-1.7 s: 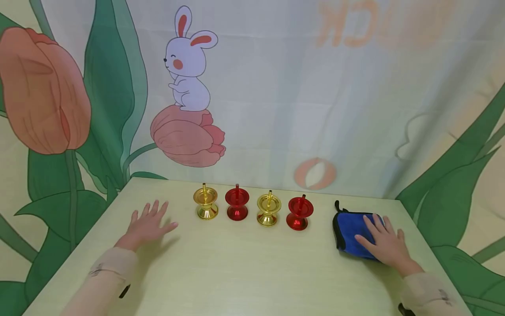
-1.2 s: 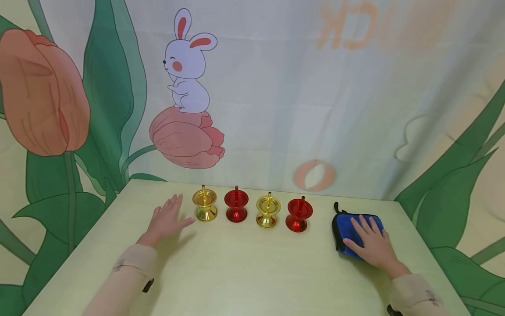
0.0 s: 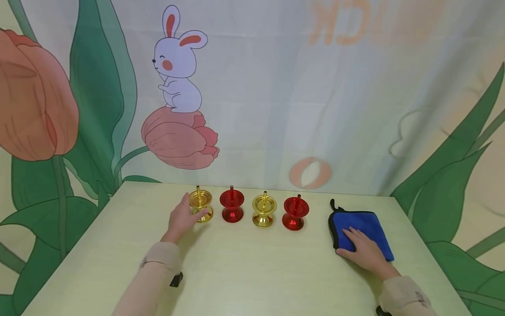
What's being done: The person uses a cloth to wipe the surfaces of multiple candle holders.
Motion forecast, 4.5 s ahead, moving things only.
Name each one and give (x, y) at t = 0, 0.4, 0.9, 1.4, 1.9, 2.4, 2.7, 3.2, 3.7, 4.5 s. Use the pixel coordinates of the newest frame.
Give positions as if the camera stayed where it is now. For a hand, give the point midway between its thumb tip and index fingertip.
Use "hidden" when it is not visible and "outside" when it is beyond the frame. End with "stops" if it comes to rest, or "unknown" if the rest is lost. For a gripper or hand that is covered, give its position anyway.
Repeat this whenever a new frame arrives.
gold candle holder: (201, 205) (201, 205) (202, 204) (200, 207) (199, 210) (198, 214) (199, 216) (215, 221) (236, 233) (249, 243)
blue cloth with black trim: (360, 233) (360, 233) (360, 233) (360, 234) (361, 233) (357, 225) (347, 226) (322, 232) (301, 233) (281, 246)
left hand: (202, 197) (201, 197) (203, 196) (204, 198) (203, 201) (202, 204) (205, 208) (220, 216) (239, 228) (250, 239)
right hand: (333, 233) (333, 232) (334, 229) (335, 230) (338, 229) (349, 214) (346, 210) (323, 208) (303, 208) (270, 217)

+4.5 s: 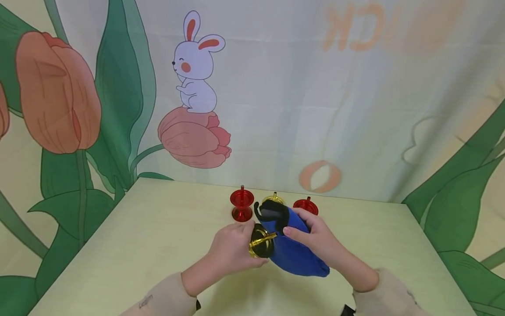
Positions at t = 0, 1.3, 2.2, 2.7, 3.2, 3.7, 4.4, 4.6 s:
blue cloth with black trim: (293, 241) (273, 243) (282, 259) (287, 262) (299, 243) (277, 246) (285, 260) (285, 257)
right hand: (280, 216) (265, 242) (271, 245) (275, 244) (284, 227) (266, 241) stops

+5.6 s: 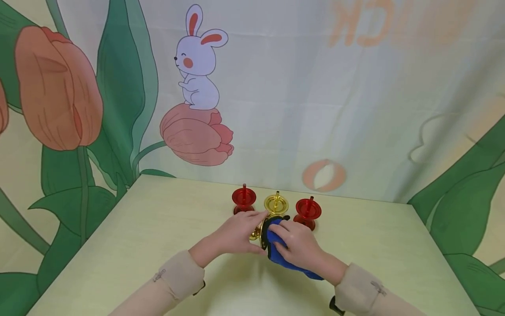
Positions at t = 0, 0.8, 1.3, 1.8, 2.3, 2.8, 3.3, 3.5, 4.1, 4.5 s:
gold candle holder: (258, 233) (256, 239) (261, 244) (256, 244) (254, 245) (254, 246) (249, 238) (248, 237) (253, 238) (253, 238)
blue cloth with black trim: (286, 247) (283, 251) (284, 257) (283, 257) (283, 257) (284, 258) (293, 256) (295, 251) (291, 259) (286, 260)
left hand: (267, 227) (265, 231) (266, 235) (265, 238) (262, 239) (259, 239) (253, 232) (252, 230) (258, 231) (258, 232)
right hand: (270, 229) (268, 235) (269, 234) (268, 238) (268, 241) (267, 238) (280, 227) (285, 219) (274, 236) (267, 243)

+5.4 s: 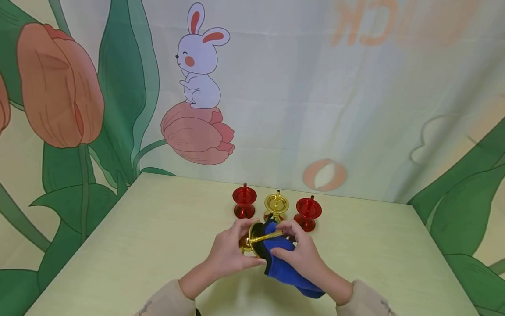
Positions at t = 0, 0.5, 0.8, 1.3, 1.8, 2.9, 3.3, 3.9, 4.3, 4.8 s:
left hand: (261, 233) (261, 236) (262, 238) (262, 233) (260, 230) (263, 224) (257, 219) (267, 229) (260, 225) (263, 224)

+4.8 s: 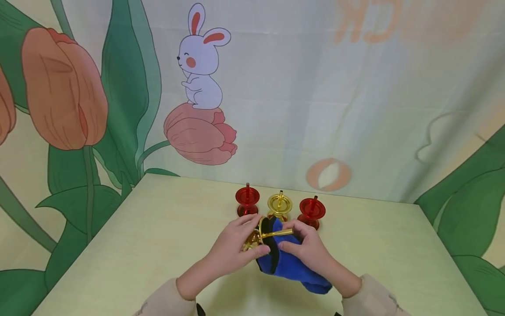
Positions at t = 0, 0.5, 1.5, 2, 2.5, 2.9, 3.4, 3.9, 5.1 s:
gold candle holder: (258, 237) (256, 245) (247, 226) (250, 227) (252, 230) (257, 241) (263, 238) (261, 237) (270, 228)
blue cloth with black trim: (288, 255) (289, 256) (282, 252) (277, 263) (277, 264) (281, 267) (288, 264) (286, 264) (291, 254)
left hand: (265, 225) (268, 234) (250, 214) (252, 213) (254, 216) (260, 222) (260, 223) (262, 223) (268, 215)
right hand: (277, 230) (277, 238) (281, 220) (268, 233) (271, 231) (273, 231) (278, 229) (276, 229) (282, 219)

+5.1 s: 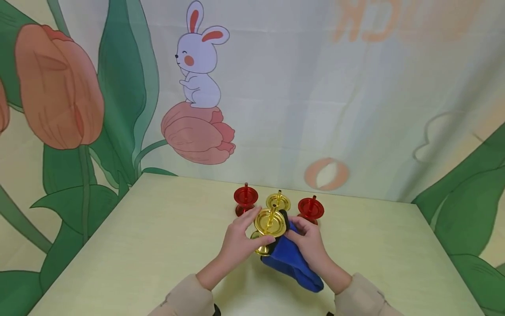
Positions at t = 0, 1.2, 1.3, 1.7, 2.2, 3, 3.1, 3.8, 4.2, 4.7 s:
gold candle holder: (268, 228) (265, 229) (263, 230) (260, 236) (261, 236) (258, 237) (258, 238) (258, 242) (229, 215) (216, 201)
blue cloth with black trim: (290, 254) (288, 257) (285, 259) (286, 261) (288, 260) (284, 263) (285, 264) (295, 260) (307, 255) (310, 257)
left hand: (267, 215) (263, 215) (263, 214) (261, 215) (261, 220) (260, 221) (260, 222) (259, 228) (232, 204) (220, 191)
right hand: (280, 219) (279, 222) (278, 224) (278, 224) (278, 225) (276, 227) (274, 227) (280, 225) (293, 222) (296, 224)

